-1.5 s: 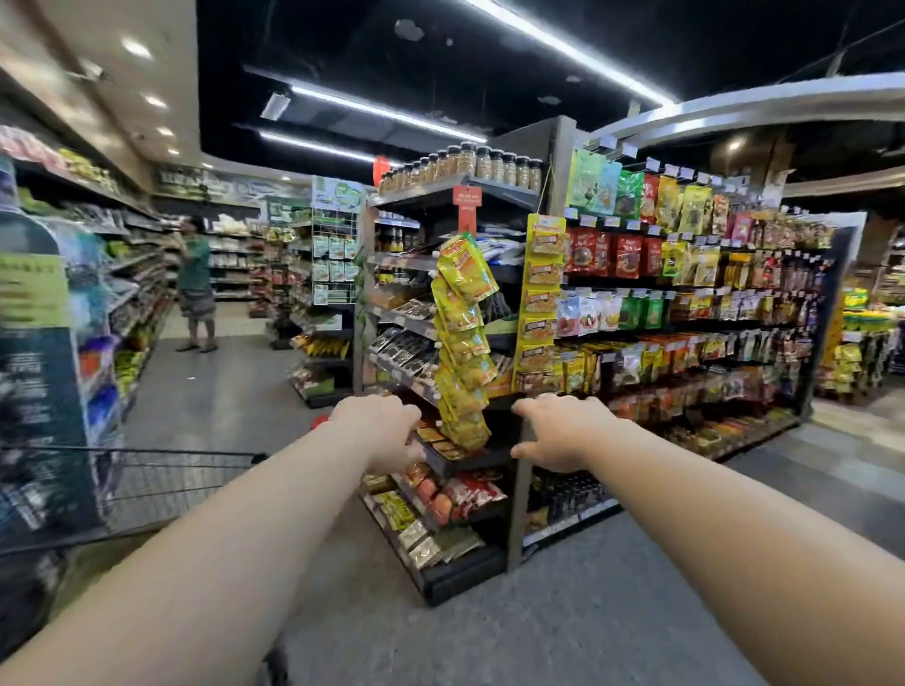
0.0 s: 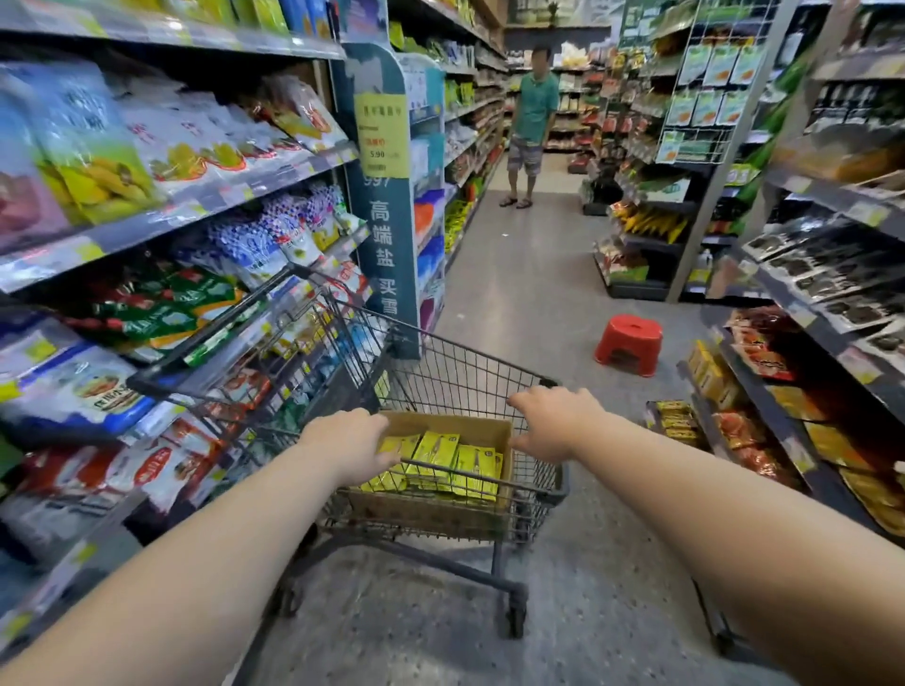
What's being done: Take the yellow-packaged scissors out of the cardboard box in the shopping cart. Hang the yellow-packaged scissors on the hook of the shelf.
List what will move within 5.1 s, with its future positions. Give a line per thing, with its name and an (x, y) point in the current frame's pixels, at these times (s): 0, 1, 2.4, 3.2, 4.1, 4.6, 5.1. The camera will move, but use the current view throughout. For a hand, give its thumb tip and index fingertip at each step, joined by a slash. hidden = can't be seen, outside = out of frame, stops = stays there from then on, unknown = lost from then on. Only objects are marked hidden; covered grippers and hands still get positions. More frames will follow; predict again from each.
yellow-packaged scissors: (434, 460) (434, 460) (434, 460) (469, 457) (471, 459) (448, 400) (392, 355)
yellow-packaged scissors: hidden hidden hidden (432, 460) (434, 461) (408, 408) (342, 370)
left hand: (406, 454)/(387, 429) (389, 403)/(384, 395) (412, 454)/(407, 450) (423, 457)/(414, 456) (429, 454)/(414, 457) (401, 409)/(402, 409) (334, 373)/(338, 372)
right hand: (505, 437)/(509, 399) (463, 404)/(474, 390) (439, 456)/(456, 465) (476, 459)/(485, 458) (478, 462)/(484, 460) (458, 402)/(459, 395) (403, 354)/(404, 348)

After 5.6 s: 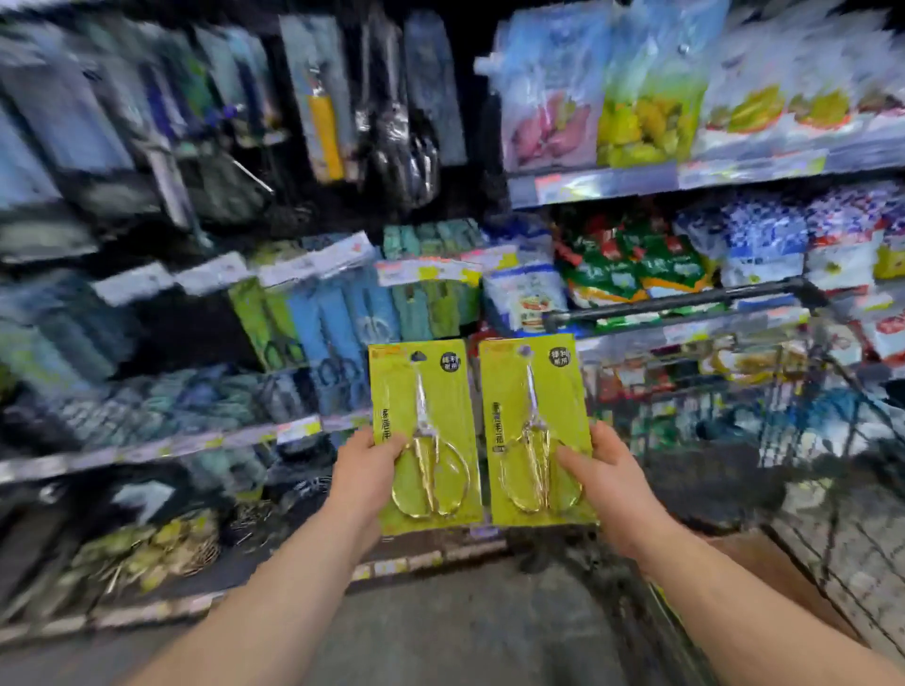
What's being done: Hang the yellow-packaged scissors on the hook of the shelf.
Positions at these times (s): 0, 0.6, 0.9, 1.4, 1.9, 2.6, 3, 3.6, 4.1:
yellow-packaged scissors: (536, 430) (188, 475) (83, 454) (74, 406) (72, 394) (97, 382) (130, 361) (134, 321) (134, 321)
yellow-packaged scissors: (424, 434) outside outside outside outside outside outside (10, 398) (33, 377)
left hand: (405, 437)/(412, 432) outside outside outside outside outside outside outside (20, 380)/(22, 379)
right hand: (553, 452)/(555, 429) (159, 503)/(177, 468) (71, 464)/(65, 447) (66, 403)/(64, 388) (36, 391)/(56, 378) (45, 380)/(91, 362) (89, 365)/(106, 364) (31, 380)/(46, 383) (55, 366)/(40, 369)

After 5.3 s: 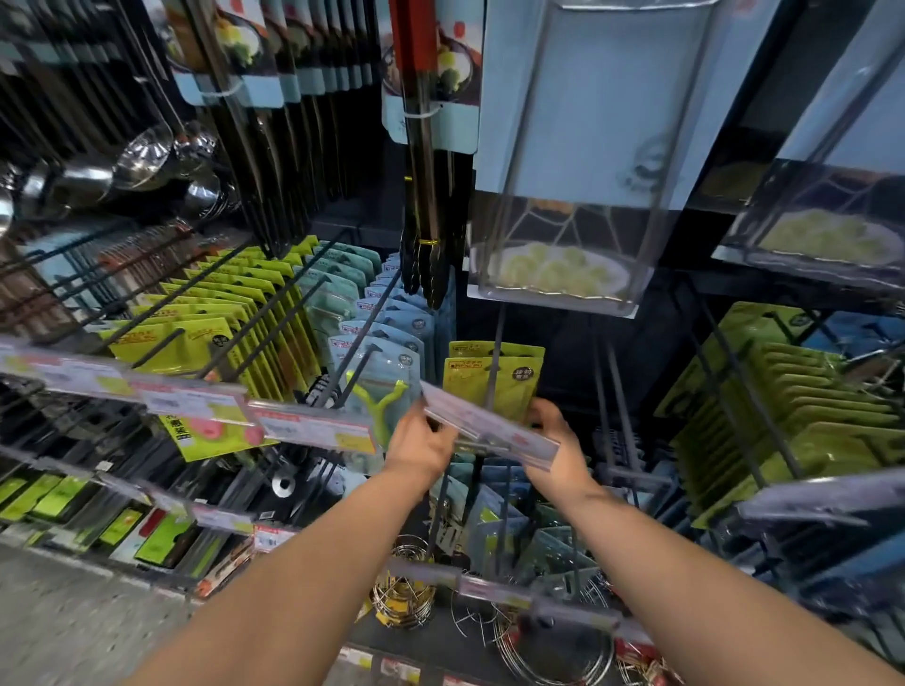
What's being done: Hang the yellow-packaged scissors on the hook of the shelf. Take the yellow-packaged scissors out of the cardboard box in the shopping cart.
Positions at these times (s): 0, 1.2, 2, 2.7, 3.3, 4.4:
left hand: (442, 429)/(442, 430) outside unknown

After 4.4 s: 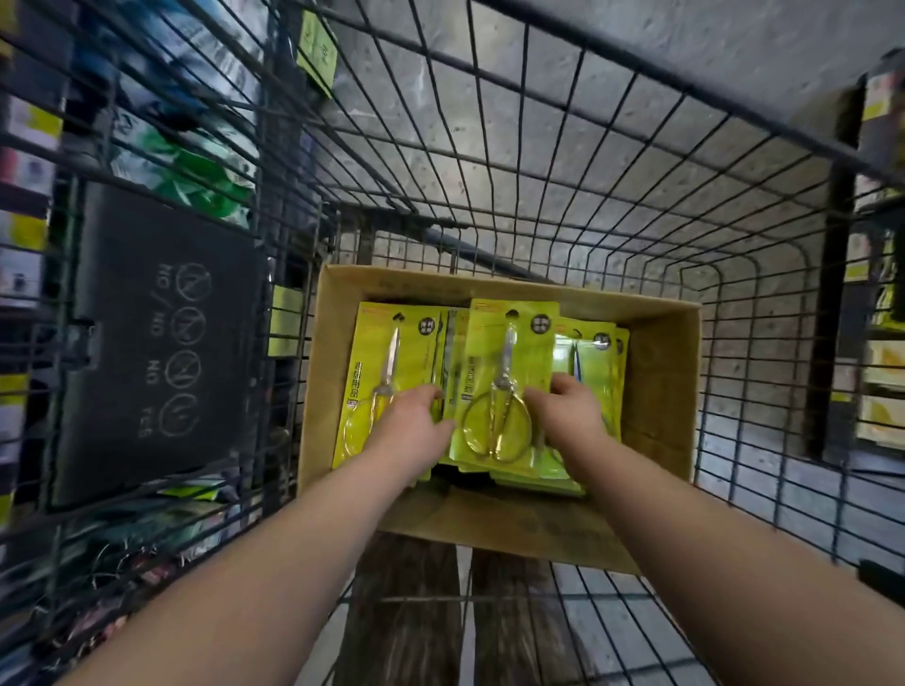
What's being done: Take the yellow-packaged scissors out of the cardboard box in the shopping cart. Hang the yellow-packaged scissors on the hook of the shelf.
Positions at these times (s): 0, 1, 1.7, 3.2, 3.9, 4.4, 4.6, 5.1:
yellow-packaged scissors: (503, 383) (612, 393) hidden hidden hidden hidden hidden hidden
yellow-packaged scissors: hidden (475, 393) outside hidden hidden hidden hidden hidden
left hand: (454, 415)/(437, 383) (455, 413)/(420, 391) outside unknown
right hand: (525, 389)/(532, 391) (624, 383)/(613, 378) (256, 611)/(235, 633) unknown

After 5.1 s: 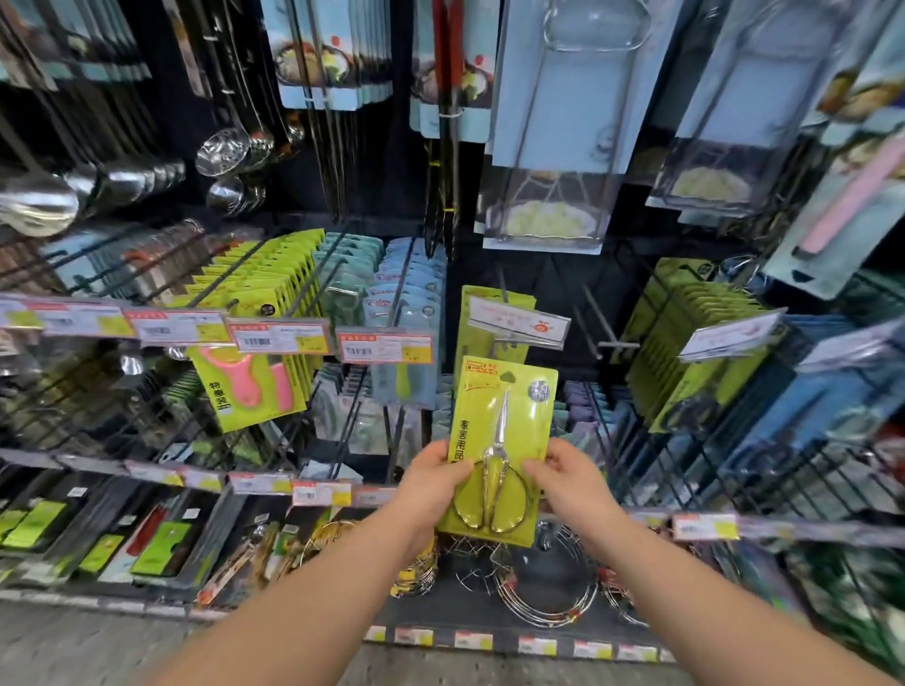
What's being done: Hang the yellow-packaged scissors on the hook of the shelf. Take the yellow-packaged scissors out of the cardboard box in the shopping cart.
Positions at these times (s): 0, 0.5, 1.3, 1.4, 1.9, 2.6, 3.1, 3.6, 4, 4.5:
yellow-packaged scissors: (498, 450) (506, 418) (500, 393) (497, 388) (494, 379) stops
left hand: (470, 462)/(477, 456) (478, 414)/(480, 429) (472, 395)/(467, 401) (470, 391)/(464, 395) (466, 427)/(445, 378) (653, 562)/(631, 464) outside unknown
right hand: (518, 459)/(517, 456) (530, 424)/(533, 434) (517, 397)/(519, 402) (517, 393)/(518, 399) (533, 423)/(540, 379) (742, 595)/(751, 513) unknown

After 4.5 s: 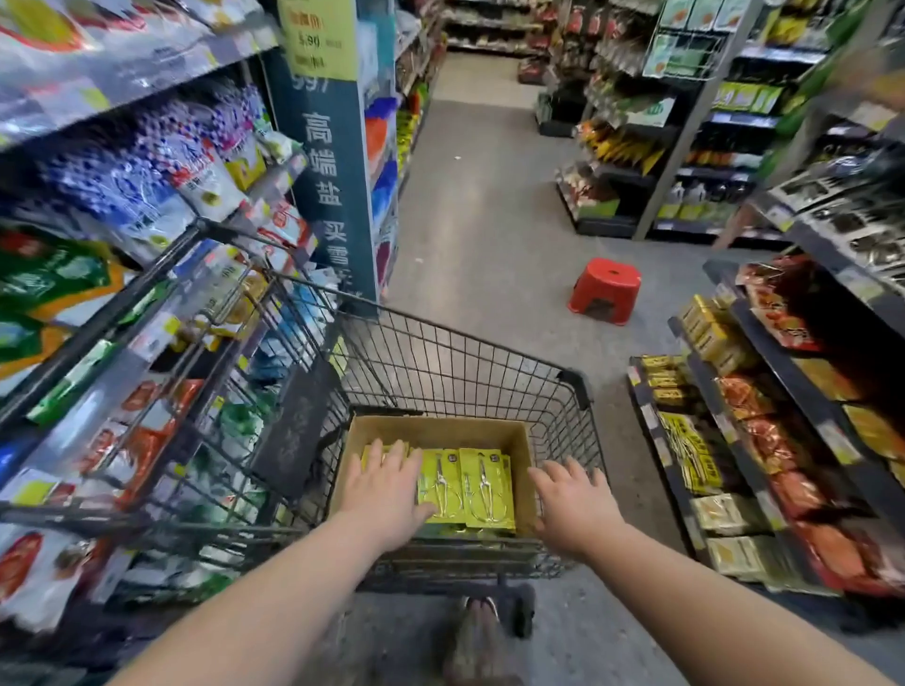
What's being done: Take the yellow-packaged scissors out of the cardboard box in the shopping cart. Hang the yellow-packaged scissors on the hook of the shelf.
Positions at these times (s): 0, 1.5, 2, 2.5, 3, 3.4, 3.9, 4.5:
yellow-packaged scissors: (486, 488) (484, 485) (482, 479) (455, 405) (354, 419) outside hidden hidden
yellow-packaged scissors: (441, 485) (440, 481) (438, 477) (397, 421) (275, 471) outside hidden hidden
left hand: (439, 495)/(419, 436) (438, 490)/(411, 478) (429, 479)/(410, 482) (391, 433)/(392, 433) (265, 494)/(271, 487) outside unknown
right hand: (527, 513)/(526, 460) (483, 490)/(505, 476) (492, 473)/(491, 471) (469, 400)/(464, 399) (372, 410)/(363, 407) outside unknown

